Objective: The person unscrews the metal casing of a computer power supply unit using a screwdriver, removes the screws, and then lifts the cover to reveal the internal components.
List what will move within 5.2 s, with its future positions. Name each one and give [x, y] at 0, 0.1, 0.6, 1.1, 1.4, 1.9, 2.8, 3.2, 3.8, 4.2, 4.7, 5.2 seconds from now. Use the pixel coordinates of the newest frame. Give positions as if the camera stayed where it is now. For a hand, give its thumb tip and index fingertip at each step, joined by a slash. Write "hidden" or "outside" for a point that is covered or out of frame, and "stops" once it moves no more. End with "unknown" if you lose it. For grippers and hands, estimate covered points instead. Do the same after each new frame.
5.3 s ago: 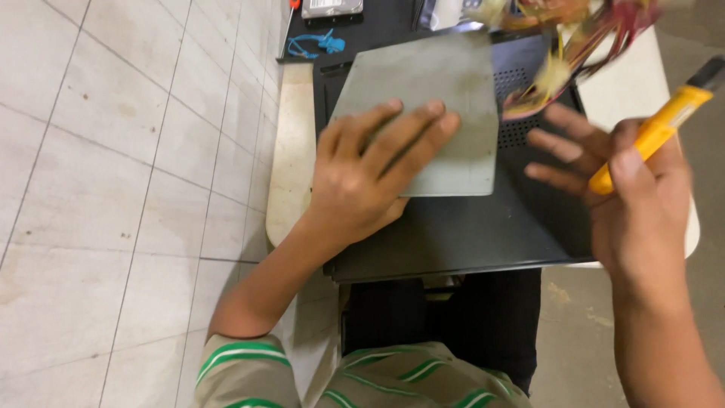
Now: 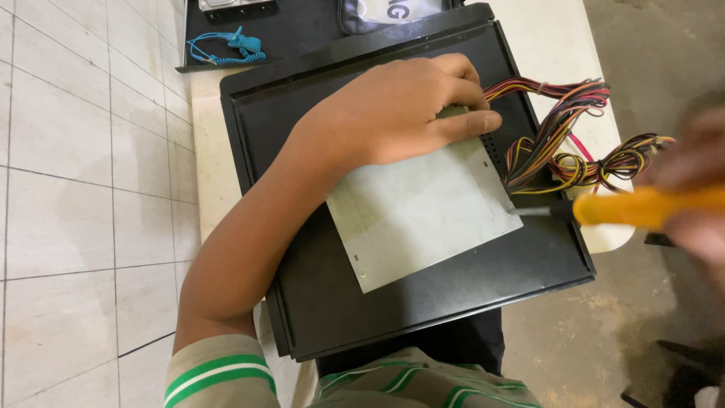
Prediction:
yellow-handled screwdriver: [629, 209] [623, 157] [638, 132] [692, 156] [656, 103] [633, 94] [643, 121] [636, 126] [654, 115] [648, 128] [647, 125] [661, 161]
right hand: [683, 217]/[675, 207] [665, 144]/[693, 52] [695, 128]/[646, 82] [724, 175]/[665, 201] outside/[689, 1] outside/[613, 30] outside/[646, 52] outside/[597, 119] outside/[620, 92] [724, 98]/[632, 96] outside/[592, 114] [702, 150]/[617, 183]

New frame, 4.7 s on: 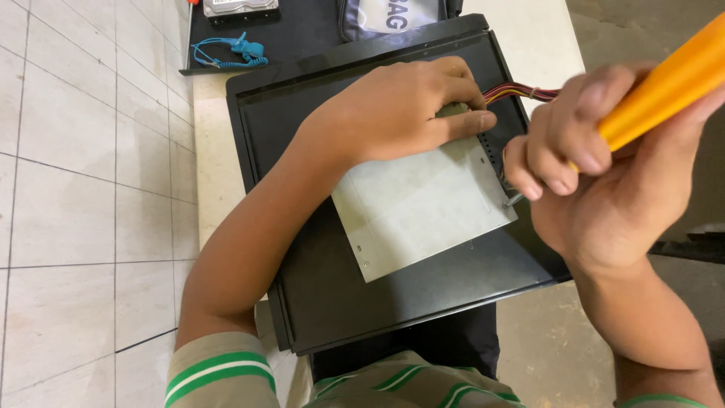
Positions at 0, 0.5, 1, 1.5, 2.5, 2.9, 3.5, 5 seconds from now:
yellow-handled screwdriver: [629, 120] [641, 152] [645, 140] [647, 150] [633, 146] [634, 147] [634, 154] [622, 130]
right hand: [706, 110]/[579, 112] [675, 139]/[604, 175] outside/[610, 142] outside/[640, 147] [719, 140]/[632, 141] [722, 139]/[630, 143] [719, 146]/[633, 153] [694, 132]/[610, 103]

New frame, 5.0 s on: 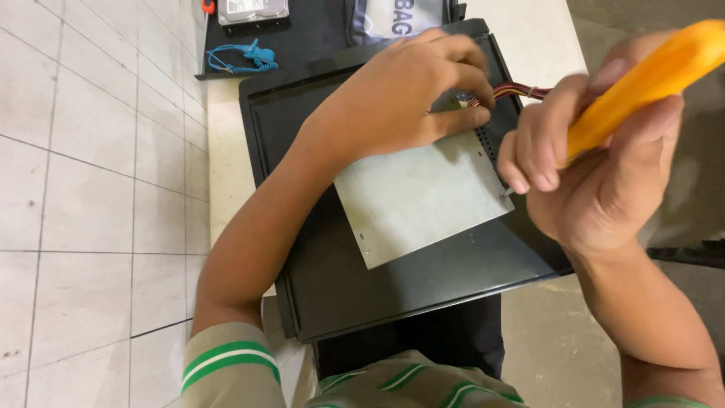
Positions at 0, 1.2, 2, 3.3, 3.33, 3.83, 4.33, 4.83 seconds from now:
grey metal power supply unit with cables: [419, 179] [409, 171] [406, 174] [413, 157] [413, 157] [413, 157] [428, 134] [422, 132]
yellow-handled screwdriver: [606, 113] [635, 108] [626, 120] hidden hidden outside outside outside
small silver screw: [504, 195] [505, 192] [502, 196] [289, 163] [290, 162] hidden hidden hidden
small silver screw: hidden [438, 66] [438, 66] [438, 66] [438, 66] [438, 66] [438, 66] [442, 40]
left hand: [488, 117]/[487, 115] [497, 194]/[502, 182] [495, 202]/[507, 185] [285, 167]/[289, 158] [285, 169]/[290, 158] [427, 110]/[412, 39] [460, 131]/[427, 44] [459, 141]/[429, 56]
right hand: [671, 111]/[596, 88] outside/[630, 58] [626, 107]/[584, 126] [688, 113]/[694, 108] [692, 84]/[693, 67] outside outside outside

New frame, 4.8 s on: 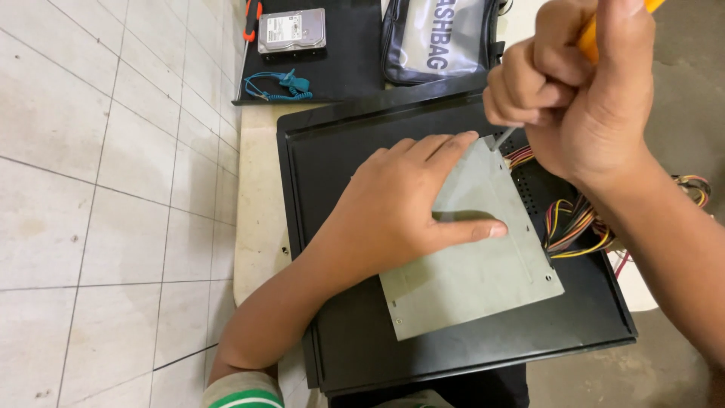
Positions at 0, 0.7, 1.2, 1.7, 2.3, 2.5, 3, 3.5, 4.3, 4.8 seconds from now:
grey metal power supply unit with cables: [464, 236] [456, 227] [457, 244] [457, 253] stops
yellow-handled screwdriver: [587, 48] [571, 66] [560, 71] [533, 57] [539, 72] [650, 61] [553, 91] [539, 91] stops
small silver screw: [493, 148] [486, 144] [486, 155] [491, 164] stops
left hand: [500, 232]/[470, 134] [495, 228]/[469, 132] [500, 236]/[473, 138] [499, 239]/[471, 138] [499, 236]/[473, 142] [499, 237]/[477, 138] [499, 236]/[493, 135] [500, 237]/[493, 135] [497, 238]/[486, 141] [496, 237]/[484, 144]
right hand: outside/[584, 72] outside/[589, 66] [570, 39]/[553, 91] [582, 5]/[498, 31] [548, 66]/[531, 99] [691, 24]/[655, 54] [634, 36]/[567, 83] [612, 44]/[539, 66] [573, 39]/[561, 57] [563, 43]/[552, 67]

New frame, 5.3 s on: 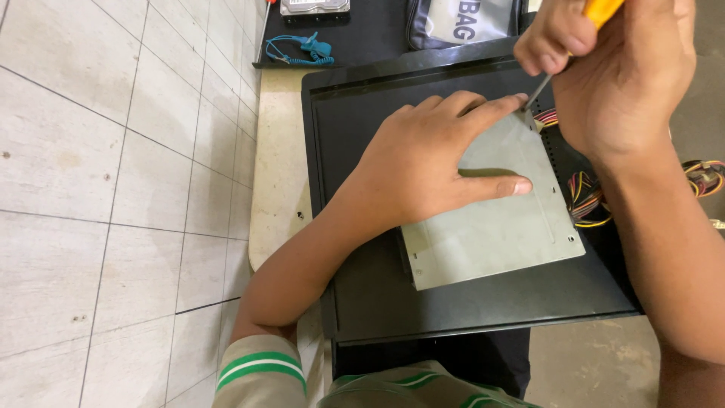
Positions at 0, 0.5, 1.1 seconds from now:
yellow-handled screwdriver: [589, 23] [572, 35] [572, 47]
right hand: outside/[590, 18] outside/[573, 23] outside/[583, 39]

